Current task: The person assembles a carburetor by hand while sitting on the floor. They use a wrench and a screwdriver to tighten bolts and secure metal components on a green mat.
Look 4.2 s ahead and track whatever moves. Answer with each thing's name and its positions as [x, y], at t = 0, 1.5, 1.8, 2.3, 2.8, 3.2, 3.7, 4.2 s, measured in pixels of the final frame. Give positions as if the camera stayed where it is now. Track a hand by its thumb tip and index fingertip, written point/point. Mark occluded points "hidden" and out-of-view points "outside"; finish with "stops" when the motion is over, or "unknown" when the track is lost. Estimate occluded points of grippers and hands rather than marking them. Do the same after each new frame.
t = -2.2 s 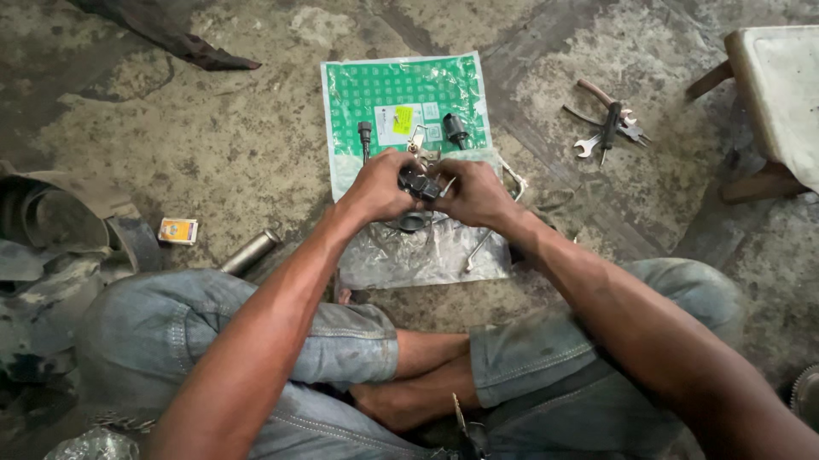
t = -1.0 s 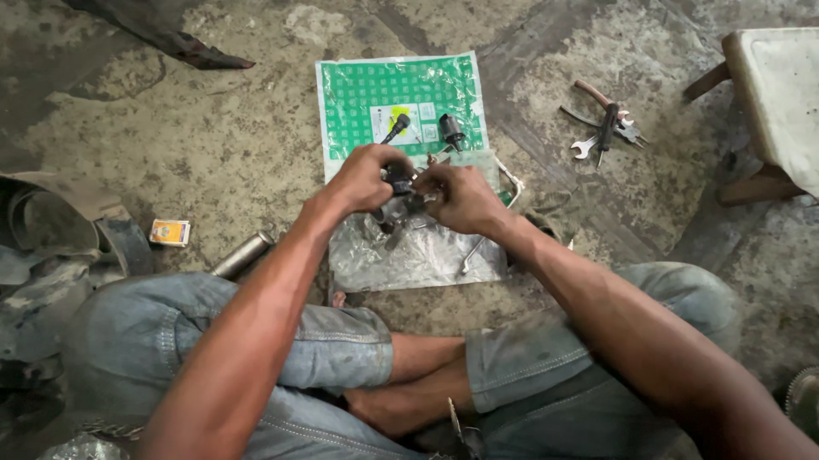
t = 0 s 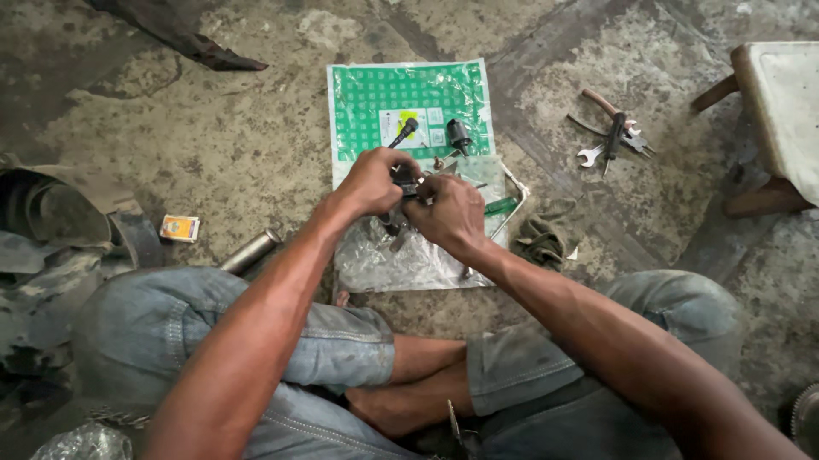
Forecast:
long silver ring wrench: [498, 231] [498, 231] [498, 231] [498, 231] [498, 231] [497, 227] [499, 224] [437, 217]
slim metal socket bit: [513, 178] [513, 178] [513, 178] [513, 178] [513, 178] [509, 170] [504, 155] [437, 158]
left hand: [394, 188]/[415, 174] [406, 198]/[414, 181] [406, 198]/[412, 185] [410, 198]/[414, 181] [411, 199]/[414, 180] [410, 205]/[412, 183] [429, 194]/[434, 163] [441, 159]/[442, 155]
right hand: [411, 202]/[422, 194] [433, 210]/[427, 199] [433, 209]/[432, 197] [433, 209]/[434, 191] [441, 207]/[439, 198] [517, 183]/[532, 185] [527, 172]/[514, 157] [452, 173]/[444, 159]

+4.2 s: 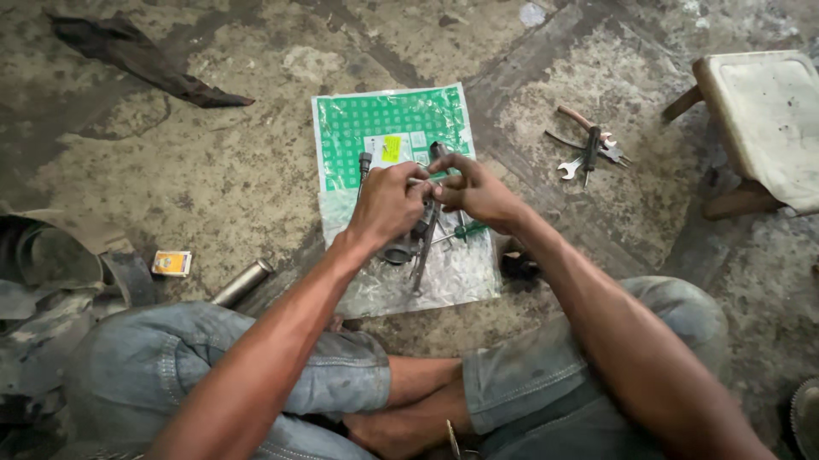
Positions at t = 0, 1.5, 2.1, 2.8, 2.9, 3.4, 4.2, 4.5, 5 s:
long silver ring wrench: [426, 240] [415, 211] [409, 231] [360, 278] stops
green-handled screwdriver: [459, 233] [473, 226] [450, 170] [446, 188] [454, 179] [542, 201] stops
slim metal socket bit: [422, 183] [400, 145] [383, 142] [388, 147] [381, 153] [435, 169] [421, 195] hidden hidden
left hand: [426, 183]/[427, 179] [418, 156]/[414, 161] [398, 149]/[389, 160] [397, 149]/[394, 149] [388, 143]/[380, 146] [416, 175]/[409, 175] [426, 214]/[425, 209] [431, 215]/[430, 205] [424, 200]/[431, 202]
right hand: [438, 195]/[429, 182] [486, 224]/[488, 223] [474, 176]/[459, 164] [464, 179]/[459, 171] [474, 177]/[468, 166] [461, 176]/[455, 159] [425, 193]/[418, 184] [417, 188]/[440, 192] [417, 194]/[444, 192]

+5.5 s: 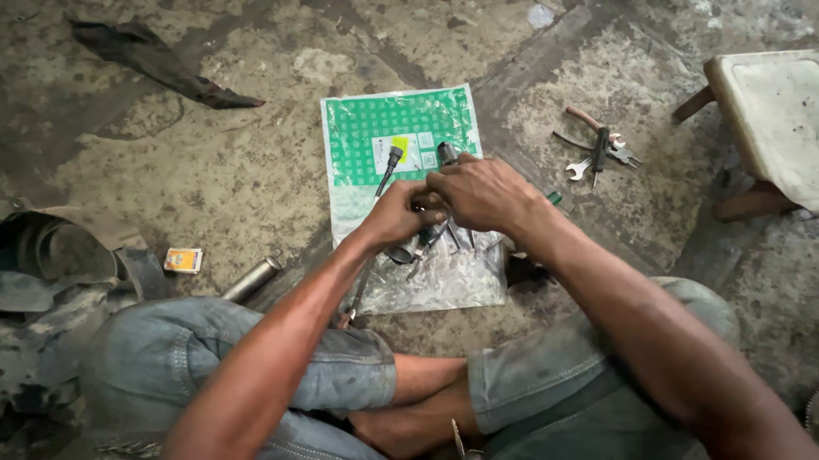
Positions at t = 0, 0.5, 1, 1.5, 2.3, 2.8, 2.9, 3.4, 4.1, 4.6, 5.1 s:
metal carburetor with black hose: [412, 235] [408, 233] [402, 228] [402, 228] [403, 230] [401, 229] stops
left hand: [443, 218]/[448, 207] [431, 206]/[427, 204] [428, 199]/[429, 193] [424, 201]/[426, 196] [433, 205]/[429, 194] [430, 206]/[427, 200] [431, 206]/[430, 196] [437, 204]/[434, 187] [433, 188]/[428, 187] [428, 185]/[427, 187] [433, 192]/[438, 188]
right hand: [434, 197]/[440, 189] [426, 194]/[432, 186] [421, 185]/[438, 176] [421, 191]/[431, 174] [418, 186]/[437, 198] [415, 190]/[435, 192] [422, 189]/[439, 200] [428, 198]/[434, 187] outside/[573, 424] [556, 395]/[540, 356] [349, 271]/[369, 274]

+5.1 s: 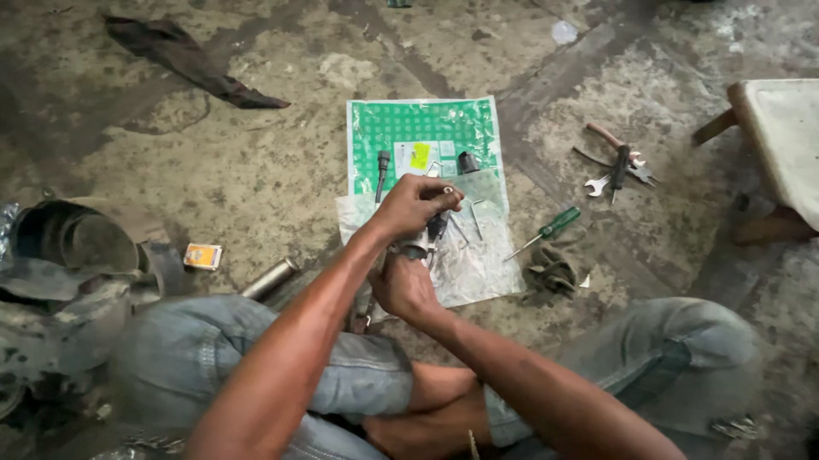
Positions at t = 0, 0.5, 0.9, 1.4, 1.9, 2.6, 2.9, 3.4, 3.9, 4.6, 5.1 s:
long silver ring wrench: [376, 284] [441, 219] [505, 155] [495, 146] [475, 143] [492, 168] [495, 199] [487, 182] [481, 168] [359, 226] [462, 154]
slim metal socket bit: [447, 193] [445, 195] [452, 195] [457, 200] [460, 203] [443, 191] [434, 187] [437, 189] [440, 191] stops
left hand: [457, 199]/[461, 195] [453, 202]/[458, 199] [455, 205]/[461, 200] [461, 217]/[466, 213] [461, 217]/[466, 213] [449, 203]/[450, 208] [435, 196]/[443, 200] [447, 203]/[448, 200] [440, 198]/[445, 204] [452, 219]/[450, 192] [451, 200]/[450, 202]
right hand: [368, 273]/[386, 277] [520, 255]/[507, 251] [473, 168]/[485, 155] [469, 170]/[479, 159] [460, 173]/[457, 161] [490, 189]/[508, 161] [532, 249]/[524, 217] [336, 167]/[337, 151] [488, 160]/[506, 153] [336, 259]/[322, 244] [461, 129]/[472, 126]

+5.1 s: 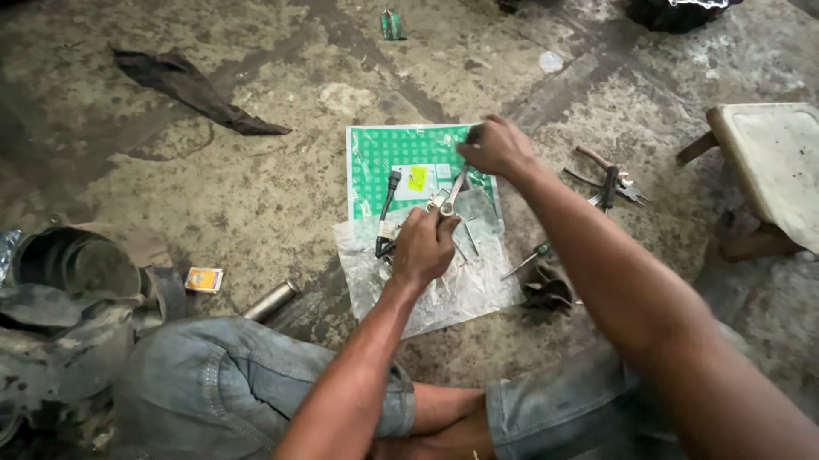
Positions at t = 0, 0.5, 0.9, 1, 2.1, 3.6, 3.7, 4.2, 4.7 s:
long silver ring wrench: [462, 172] [471, 259] [432, 185] [426, 173] [388, 186] [468, 176] [486, 188] [488, 193] [465, 261]
right hand: [460, 149]/[470, 146] [508, 323]/[486, 307] [329, 170]/[332, 160] [393, 136]/[399, 130] [410, 206]/[404, 166] [456, 156]/[471, 147] [487, 166]/[503, 172] [500, 189]/[509, 179] [490, 324]/[453, 306]

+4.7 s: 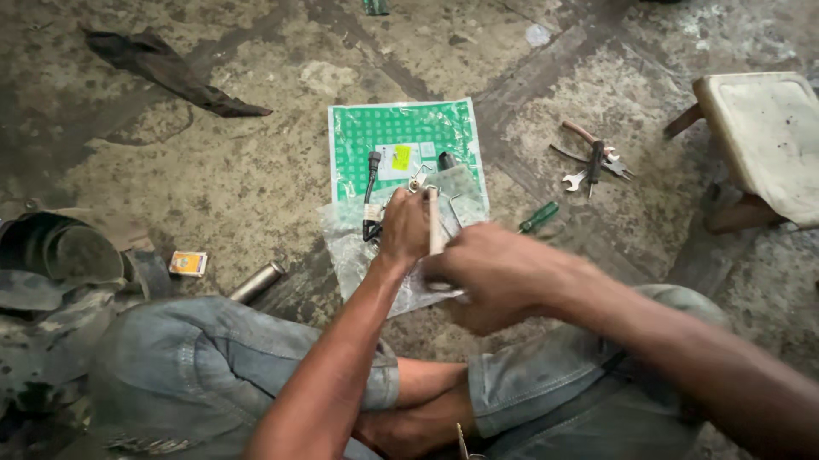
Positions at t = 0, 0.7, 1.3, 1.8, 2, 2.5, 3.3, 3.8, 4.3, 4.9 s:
long silver ring wrench: [435, 235] [436, 146] [486, 202] [412, 176] [385, 167] [437, 144] [463, 162] [476, 169] [473, 167] [502, 194]
right hand: [459, 296]/[424, 279] [431, 112]/[430, 104] [521, 208]/[561, 227] [299, 201]/[297, 195] [323, 147]/[313, 126] [423, 107]/[432, 90] [493, 140]/[498, 135] [507, 158]/[510, 155] [497, 157]/[496, 155] [530, 193]/[541, 198]

